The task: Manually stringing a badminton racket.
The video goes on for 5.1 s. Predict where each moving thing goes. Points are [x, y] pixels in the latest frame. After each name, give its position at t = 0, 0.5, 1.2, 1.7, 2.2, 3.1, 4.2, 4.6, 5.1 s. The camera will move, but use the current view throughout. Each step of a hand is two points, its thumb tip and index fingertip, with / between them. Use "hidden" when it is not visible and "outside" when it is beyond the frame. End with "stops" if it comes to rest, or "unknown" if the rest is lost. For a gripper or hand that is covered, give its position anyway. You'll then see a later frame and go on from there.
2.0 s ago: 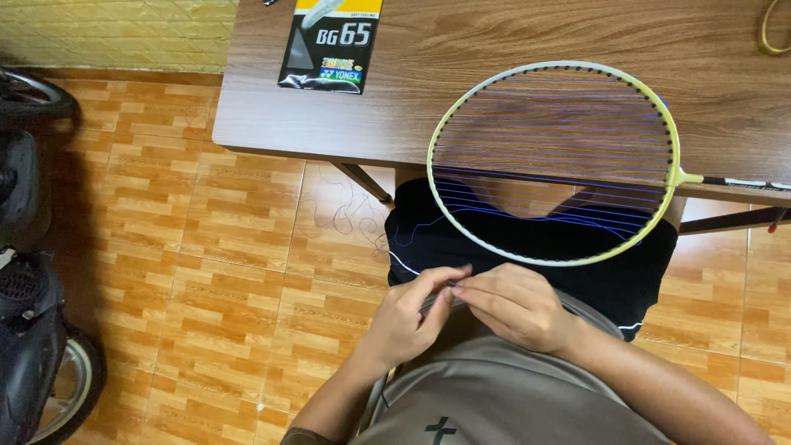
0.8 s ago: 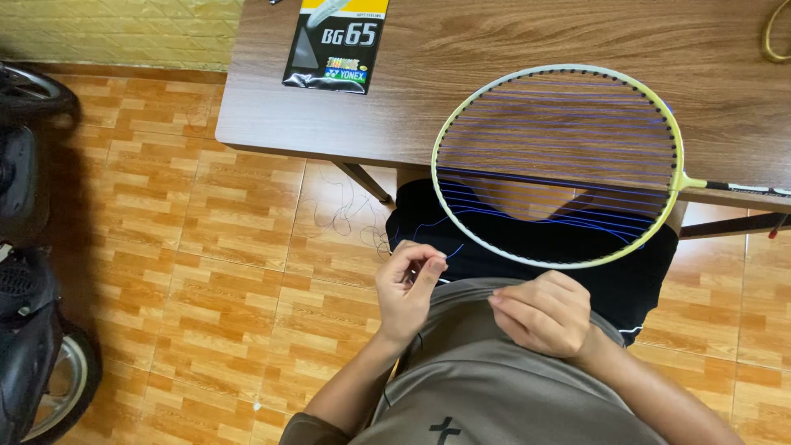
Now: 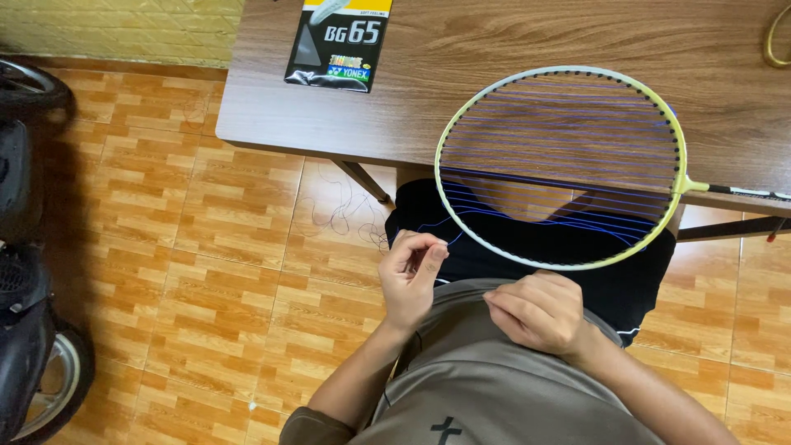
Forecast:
left hand: [444, 248]/[443, 245] [446, 249]/[445, 246] [457, 239]/[449, 236] [482, 246]/[475, 234] [561, 267]/[580, 250] [603, 258]/[602, 251] [600, 257]/[600, 252] [595, 264]/[605, 256] [593, 273]/[627, 241]
right hand: [488, 297]/[493, 295] [486, 298]/[493, 295] [493, 229]/[478, 229] [497, 237]/[501, 243] [570, 250]/[563, 258] [550, 244]/[538, 242] [550, 242]/[539, 242] [564, 253]/[553, 248] [591, 268]/[618, 273]

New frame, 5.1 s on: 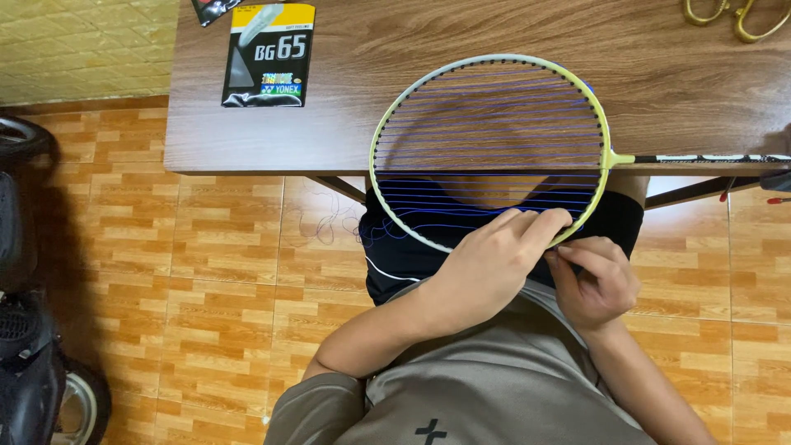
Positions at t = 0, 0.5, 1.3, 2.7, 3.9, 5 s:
blue badminton string: [457, 215] [476, 214] [477, 215] [477, 214] [442, 215] [429, 228]
left hand: [537, 253]/[563, 217] [525, 257]/[524, 241] [525, 269]/[526, 248] [527, 268]/[526, 249] [527, 254]/[520, 251] [406, 256]/[415, 252]
right hand: [548, 246]/[571, 248] [552, 269]/[563, 267] [537, 258]/[550, 257] [538, 256]/[549, 259] [529, 257]/[554, 268] [463, 243]/[450, 225]

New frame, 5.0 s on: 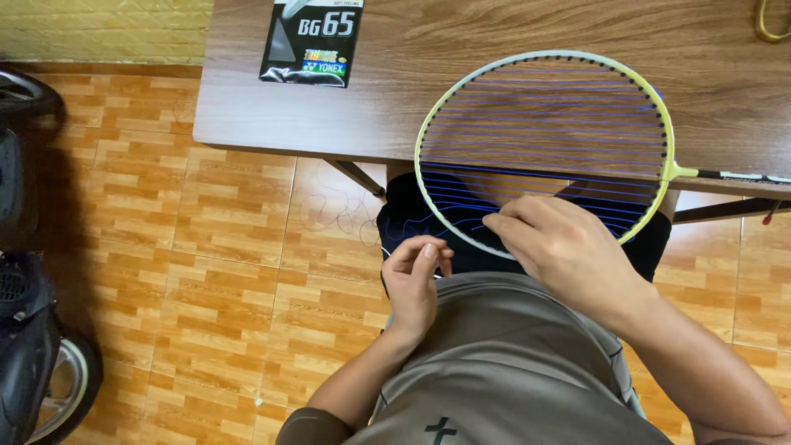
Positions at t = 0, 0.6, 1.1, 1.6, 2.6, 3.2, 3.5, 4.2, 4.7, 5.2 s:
left hand: [434, 247]/[442, 244] [458, 245]/[467, 238] [461, 245]/[467, 235] [462, 245]/[467, 234] [462, 245]/[467, 234] [463, 245]/[468, 232] [462, 246]/[467, 233] [460, 244]/[468, 233] [460, 244]/[467, 233] [452, 245]/[462, 237]
right hand: [504, 239]/[493, 219] [511, 249]/[487, 223] [509, 249]/[485, 223] [507, 249]/[484, 224] [505, 248]/[483, 222] [506, 244]/[483, 219] [505, 246]/[483, 219] [506, 249]/[483, 222] [508, 248]/[485, 223] [499, 256]/[481, 234]

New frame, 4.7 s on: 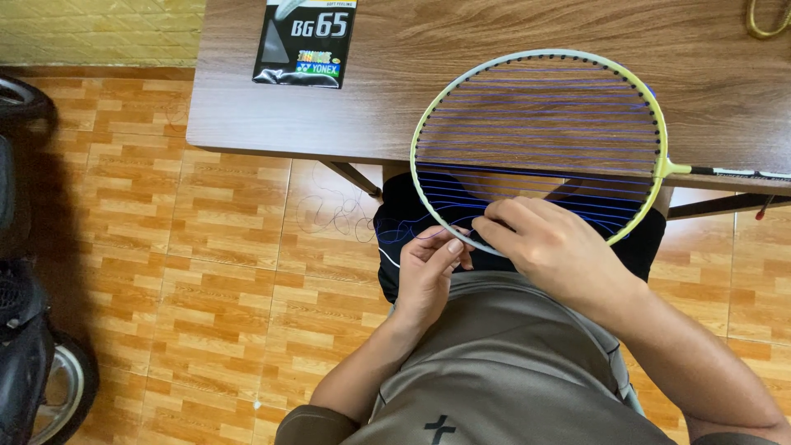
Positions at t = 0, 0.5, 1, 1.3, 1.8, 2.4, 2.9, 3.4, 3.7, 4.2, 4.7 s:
blue badminton string: [465, 218] [461, 218] [504, 219] [509, 220] [516, 225] [517, 228] [521, 232] [512, 223] [521, 229] [547, 231] [543, 228]
left hand: [456, 244]/[463, 233] [448, 245]/[458, 237] [449, 255]/[448, 256] [439, 249]/[441, 253] [453, 254]/[456, 262] [453, 249]/[449, 259] [445, 246]/[442, 257] [440, 248]/[439, 260] [442, 250]/[439, 267] [449, 248]/[451, 266] [409, 278]/[401, 294]
right hand: [503, 248]/[480, 223] [494, 255]/[476, 234] [491, 284]/[480, 260] [543, 299]/[541, 290] [590, 258]/[591, 258] [618, 278]/[607, 268] unknown

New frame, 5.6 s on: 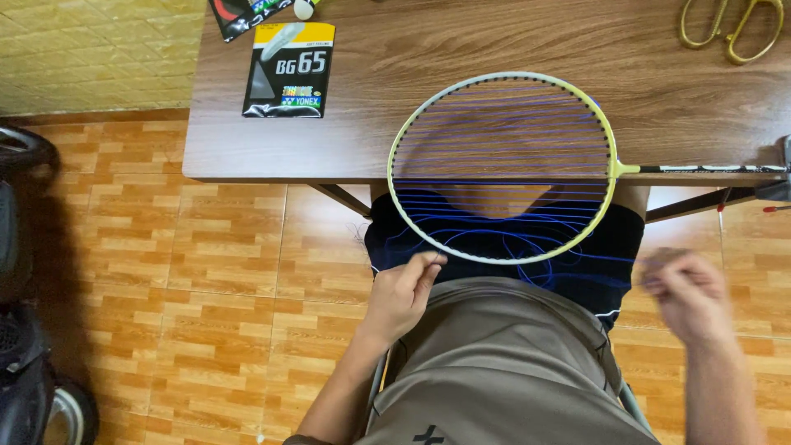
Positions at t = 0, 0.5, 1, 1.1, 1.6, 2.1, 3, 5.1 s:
left hand: [434, 265]/[432, 256] [440, 273]/[444, 274] [447, 266]/[456, 265] [453, 262]/[464, 272] [443, 256]/[456, 273] [443, 254]/[454, 273] [441, 251]/[450, 275] [445, 251]/[456, 278]

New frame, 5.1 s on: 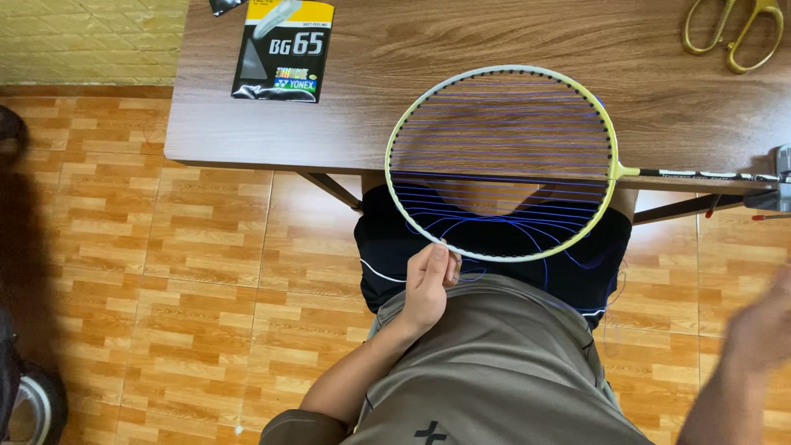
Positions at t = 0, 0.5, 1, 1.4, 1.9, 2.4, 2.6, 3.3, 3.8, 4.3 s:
left hand: [439, 249]/[449, 276] [438, 251]/[448, 277] [384, 238]/[392, 263] [335, 272]/[326, 251] [442, 226]/[435, 221] [482, 236]/[466, 229] [498, 236]/[481, 227] [458, 233]/[444, 231] [451, 269]/[431, 262] [61, 287]/[74, 289]

